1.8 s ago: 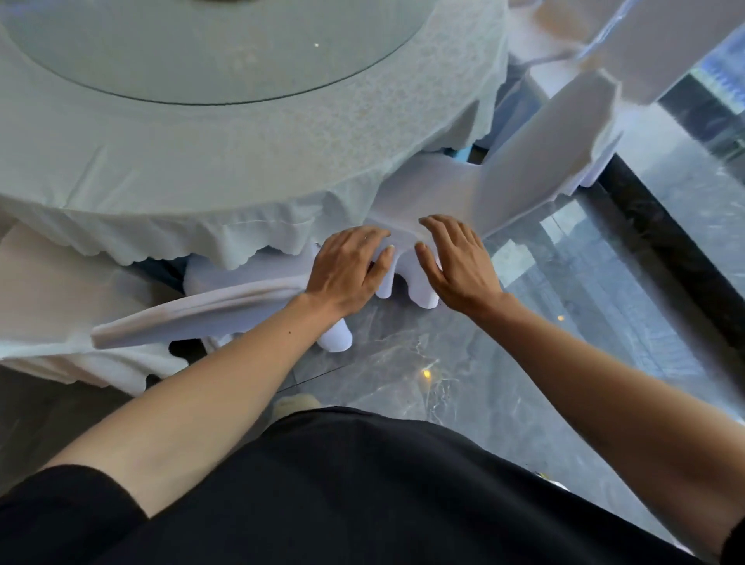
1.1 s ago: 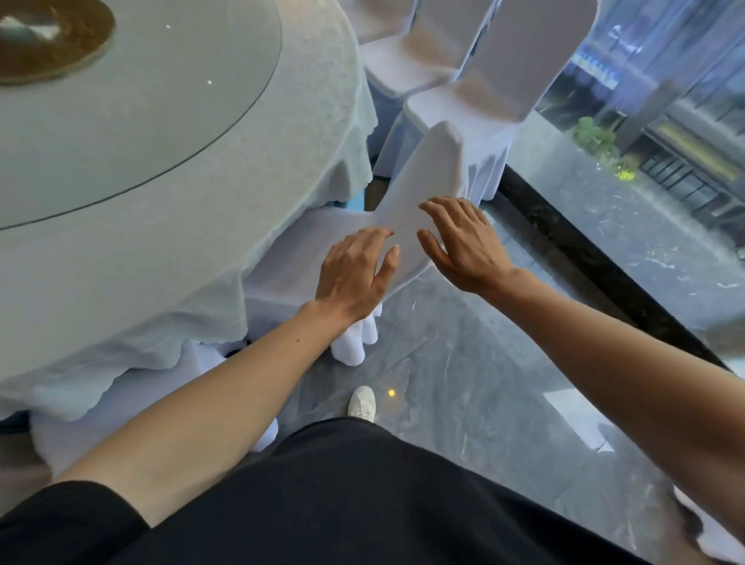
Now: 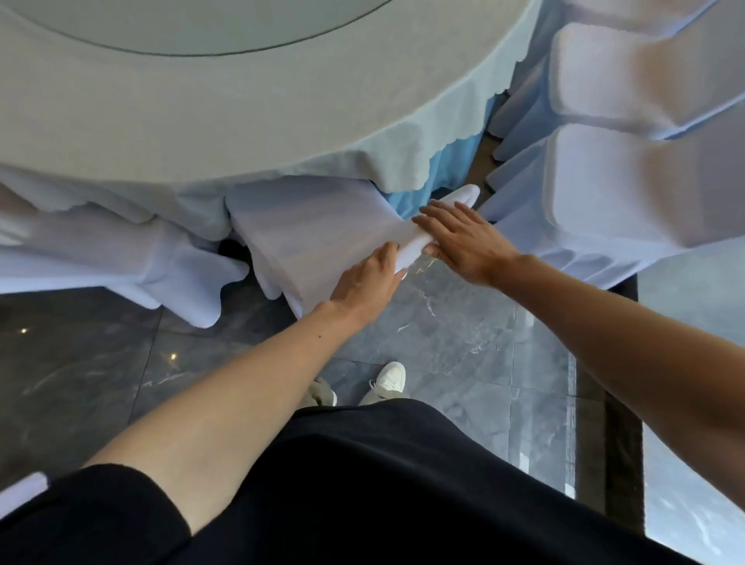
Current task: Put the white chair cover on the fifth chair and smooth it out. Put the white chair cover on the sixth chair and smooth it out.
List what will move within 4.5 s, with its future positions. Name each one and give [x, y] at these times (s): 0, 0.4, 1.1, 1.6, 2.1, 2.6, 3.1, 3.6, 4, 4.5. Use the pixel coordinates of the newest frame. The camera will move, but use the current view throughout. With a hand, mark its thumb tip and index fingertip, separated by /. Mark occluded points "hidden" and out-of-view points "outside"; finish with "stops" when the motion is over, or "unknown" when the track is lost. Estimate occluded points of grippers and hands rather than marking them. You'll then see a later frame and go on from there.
white-covered banquet chair: [347, 239] [332, 246] [249, 286] [233, 293] [241, 286] [239, 265] [243, 258] [233, 308] stops
left hand: [403, 266]/[390, 249] [371, 282]/[363, 266] [94, 396]/[112, 378] [18, 397]/[68, 395] [40, 353]/[77, 369] [32, 300]/[72, 319] [32, 298]/[72, 313] outside/[33, 309] outside outside
right hand: [423, 246]/[423, 221] [394, 256]/[402, 240] [100, 405]/[157, 388] [58, 414]/[111, 404] [51, 387]/[112, 387] [48, 326]/[108, 333] [51, 321]/[111, 328] [29, 346]/[69, 323] outside outside

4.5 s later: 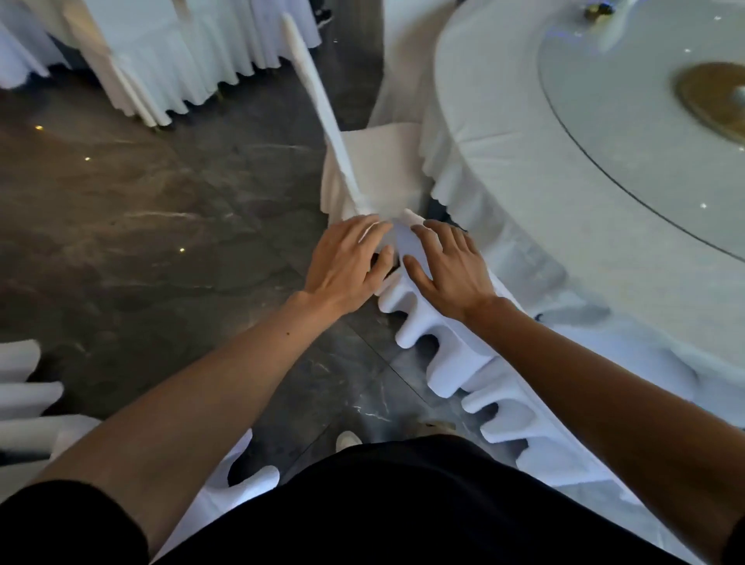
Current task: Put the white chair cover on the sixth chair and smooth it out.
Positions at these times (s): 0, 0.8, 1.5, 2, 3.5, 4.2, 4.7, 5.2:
white-covered banquet chair: [370, 175] [370, 175] [370, 175] [374, 158] [343, 127] [350, 135] [352, 136] [340, 139]
left hand: [378, 242]/[375, 224] [281, 78]/[281, 73] [265, 18]/[281, 19] [282, 29]/[296, 34] outside outside outside outside
right hand: [406, 252]/[416, 230] [302, 84]/[315, 77] [283, 36]/[307, 40] [288, 42]/[308, 59] outside outside outside outside

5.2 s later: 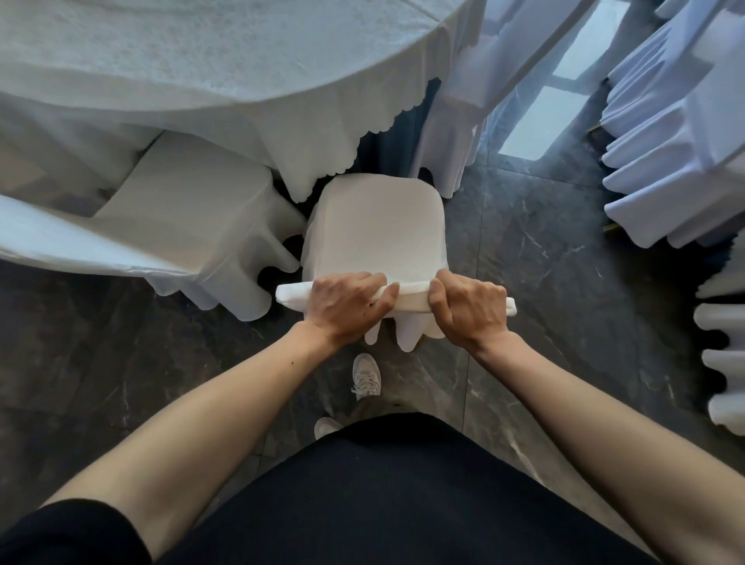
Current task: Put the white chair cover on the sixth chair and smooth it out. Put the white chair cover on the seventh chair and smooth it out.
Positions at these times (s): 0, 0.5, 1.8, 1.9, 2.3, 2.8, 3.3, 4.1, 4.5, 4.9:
white-covered banquet chair: [378, 254] [381, 244] [361, 211] [360, 211] [373, 225] stops
white-covered banquet chair: [163, 227] [163, 227] [163, 227] [163, 227] [163, 227] [163, 227] [163, 227] [150, 214] [164, 232] [197, 255]
left hand: [392, 278]/[369, 295] [392, 254]/[370, 275] [368, 192]/[360, 194] [351, 198]/[345, 185] [155, 212]/[161, 195] outside outside outside outside [9, 308]/[24, 288]
right hand: [437, 279]/[450, 297] [441, 254]/[452, 271] [399, 180]/[402, 194] [375, 174]/[376, 184] [191, 203]/[213, 188] outside outside outside outside [5, 310]/[70, 294]

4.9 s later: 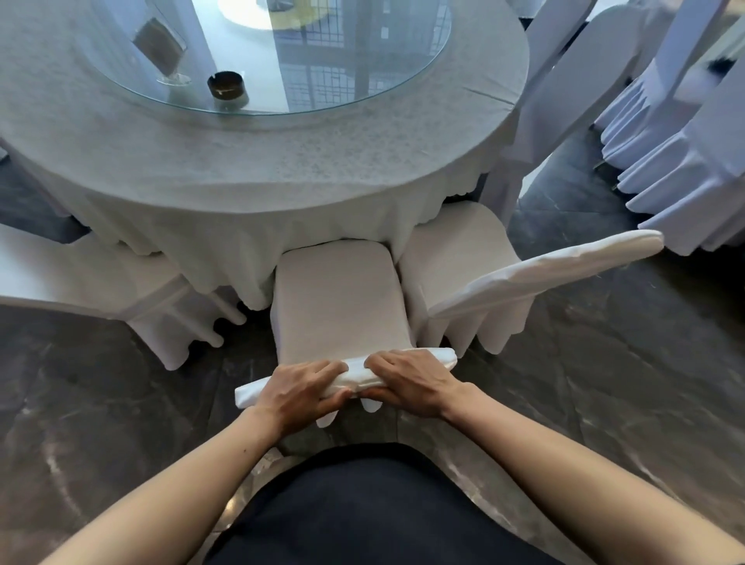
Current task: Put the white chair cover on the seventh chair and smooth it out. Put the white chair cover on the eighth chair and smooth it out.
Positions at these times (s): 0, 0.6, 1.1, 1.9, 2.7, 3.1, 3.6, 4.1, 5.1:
white-covered banquet chair: [343, 326] [344, 329] [340, 315] [335, 342] [326, 293] [329, 286] [334, 290] [343, 290] [338, 296]
left hand: [350, 388]/[343, 369] [353, 376]/[343, 377] [327, 320]/[319, 329] [350, 398]/[324, 391] [317, 291]/[297, 290] [328, 276]/[306, 280] [347, 285]/[324, 302] [348, 278]/[326, 293] [336, 292]/[323, 285]
right hand: [360, 389]/[374, 368] [381, 360]/[394, 364] [360, 305]/[374, 320] [365, 365]/[383, 372] [335, 278]/[352, 282] [342, 280]/[359, 274] [357, 296]/[379, 287] [358, 292]/[381, 284] [356, 287]/[362, 276]

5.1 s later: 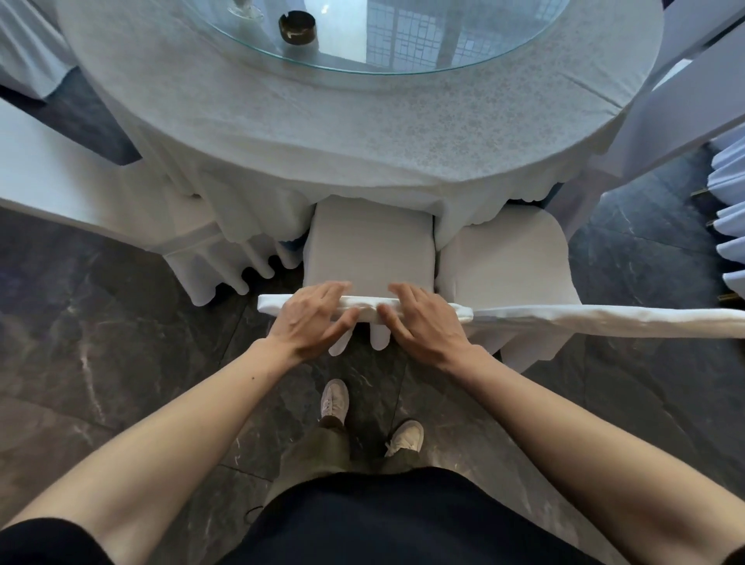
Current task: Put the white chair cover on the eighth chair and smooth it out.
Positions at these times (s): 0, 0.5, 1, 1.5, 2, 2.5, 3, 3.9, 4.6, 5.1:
white-covered banquet chair: [140, 212] [140, 212] [140, 212] [140, 212] [140, 212] [158, 198] [161, 220] [211, 266] [212, 268] [231, 263]
left hand: [354, 305]/[343, 288] [177, 278]/[187, 256] outside outside outside outside outside outside/[23, 264] outside/[14, 258] [25, 263]/[46, 248]
right hand: [376, 304]/[387, 288] [198, 269]/[227, 244] outside outside outside outside outside [85, 296]/[105, 275] [64, 284]/[97, 277] [82, 268]/[119, 267]

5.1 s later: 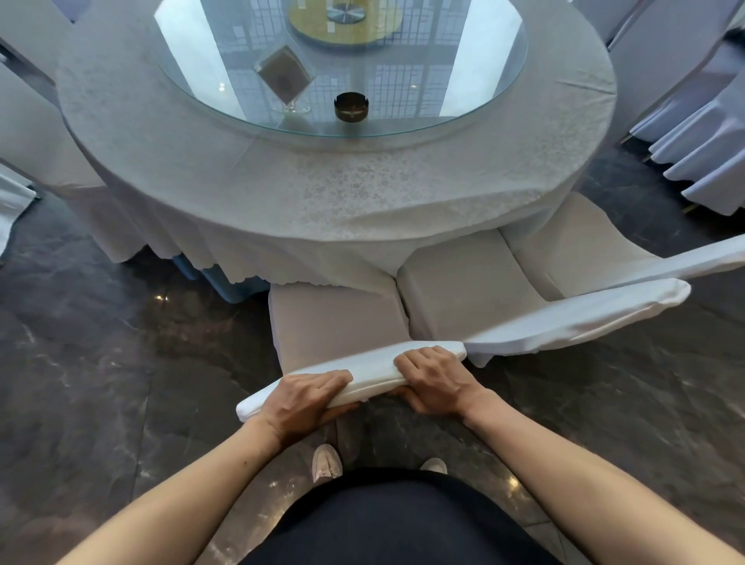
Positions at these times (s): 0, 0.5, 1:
left hand: [354, 399]/[348, 378] [367, 409]/[357, 390] [370, 410]/[366, 383]
right hand: [392, 382]/[407, 367] [405, 391]/[418, 377] [404, 394]/[416, 375]

